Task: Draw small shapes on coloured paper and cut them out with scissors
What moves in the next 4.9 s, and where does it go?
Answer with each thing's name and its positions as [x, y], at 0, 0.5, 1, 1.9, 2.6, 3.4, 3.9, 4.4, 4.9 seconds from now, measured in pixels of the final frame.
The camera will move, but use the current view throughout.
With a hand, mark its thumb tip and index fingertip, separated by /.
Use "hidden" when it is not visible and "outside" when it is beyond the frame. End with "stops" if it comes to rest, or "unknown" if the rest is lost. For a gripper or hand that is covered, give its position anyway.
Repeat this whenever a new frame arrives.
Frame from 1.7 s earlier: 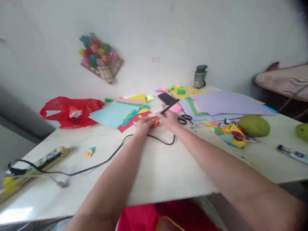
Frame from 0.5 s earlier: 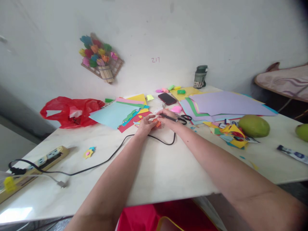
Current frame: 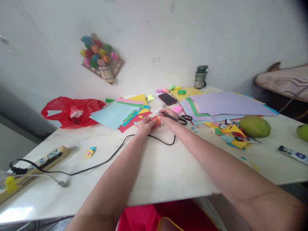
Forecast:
black pencil: [171, 118] [171, 119] [171, 119] [173, 109] [171, 107] stops

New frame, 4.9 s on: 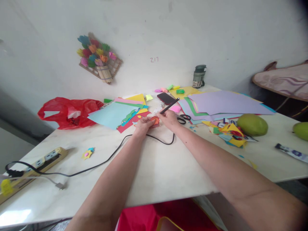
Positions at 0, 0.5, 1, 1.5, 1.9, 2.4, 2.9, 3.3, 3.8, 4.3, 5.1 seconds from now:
black pencil: [169, 106] [172, 106] [171, 116] [170, 116] [170, 117] [174, 105] [171, 106] stops

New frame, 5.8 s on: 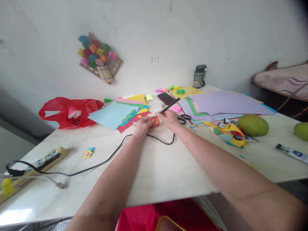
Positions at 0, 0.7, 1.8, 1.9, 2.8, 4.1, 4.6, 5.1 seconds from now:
black pencil: [169, 106] hidden [172, 112] [175, 110] [174, 111] [170, 115] [170, 116] [178, 109]
small orange paper piece: [155, 120] [155, 120] [149, 115] [149, 115] [150, 115] [159, 114] [159, 114] [166, 108]
red paper circle: hidden hidden [158, 115] [161, 111] [167, 121] stops
left hand: [157, 120]/[155, 120] [157, 119]/[153, 121] [149, 113]/[150, 117] [150, 113]/[150, 117] [153, 115]/[151, 119] [135, 113]/[134, 114] [138, 120]/[135, 118] [140, 120]/[141, 118]

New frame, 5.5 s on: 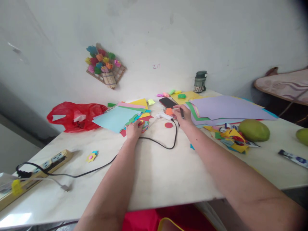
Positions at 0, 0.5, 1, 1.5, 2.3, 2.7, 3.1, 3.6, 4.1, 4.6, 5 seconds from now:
black pencil: [181, 112] [180, 113] [177, 116] [176, 116] stops
small orange paper piece: [169, 112] [168, 113] [166, 115] [165, 117] [164, 118] stops
left hand: [143, 123]/[141, 123] [140, 123]/[139, 122] [141, 128]/[143, 122] [144, 127]/[145, 123] [145, 128]/[146, 125] stops
right hand: [173, 110]/[174, 108] [171, 111]/[173, 110] [169, 114]/[169, 112] [168, 115]/[168, 113] stops

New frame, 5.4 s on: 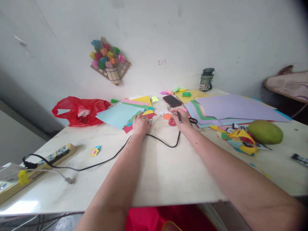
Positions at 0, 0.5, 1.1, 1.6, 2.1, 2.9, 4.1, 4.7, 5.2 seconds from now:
black pencil: [179, 116] [179, 116] [179, 117] [178, 117] [175, 118] [177, 118] [176, 118] [176, 119] [174, 120]
small light blue paper piece: hidden hidden [147, 119] [147, 120] [156, 118] [162, 116] [162, 118] [161, 119] [159, 120]
left hand: [149, 123]/[151, 124] [150, 123]/[151, 124] [148, 121]/[151, 123] [144, 117]/[145, 118] [155, 116]/[156, 118] [163, 121]/[166, 123] [162, 118]/[158, 123] [161, 117]/[157, 121] [159, 116]/[157, 121]
right hand: [170, 114]/[171, 113] [170, 115]/[170, 113] [170, 115]/[170, 113] [169, 115]/[170, 113] [165, 115]/[167, 114] [163, 113]/[166, 113] [163, 115]/[164, 116] [162, 116]/[166, 117] [159, 119]/[163, 117]

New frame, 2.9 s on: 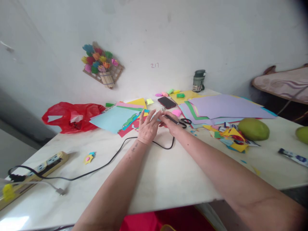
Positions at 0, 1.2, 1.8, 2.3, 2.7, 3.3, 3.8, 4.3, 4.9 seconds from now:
black pencil: [171, 119] [171, 120] [170, 121] [169, 122] [169, 120] [169, 120] [170, 119] [166, 123] [168, 121]
small orange paper piece: [161, 122] hidden hidden hidden hidden hidden [156, 119] [154, 123] [154, 123]
small light blue paper piece: [157, 118] [157, 121] [156, 121] [154, 122] [152, 121] [153, 121] [149, 120] stops
left hand: [158, 123]/[161, 125] [156, 121]/[154, 125] [155, 120]/[152, 123] [154, 119]/[153, 123] [151, 117]/[150, 122] [151, 117]/[151, 123] [148, 116]/[148, 121] [151, 117]/[153, 122] [155, 120]/[153, 124]
right hand: [157, 115]/[160, 115] [158, 117]/[159, 118] [157, 118]/[161, 119] [154, 121]/[158, 119] [156, 121]/[159, 117] [157, 122]/[158, 118] [159, 119]/[162, 116] [157, 122]/[157, 119] [157, 118]/[160, 117]

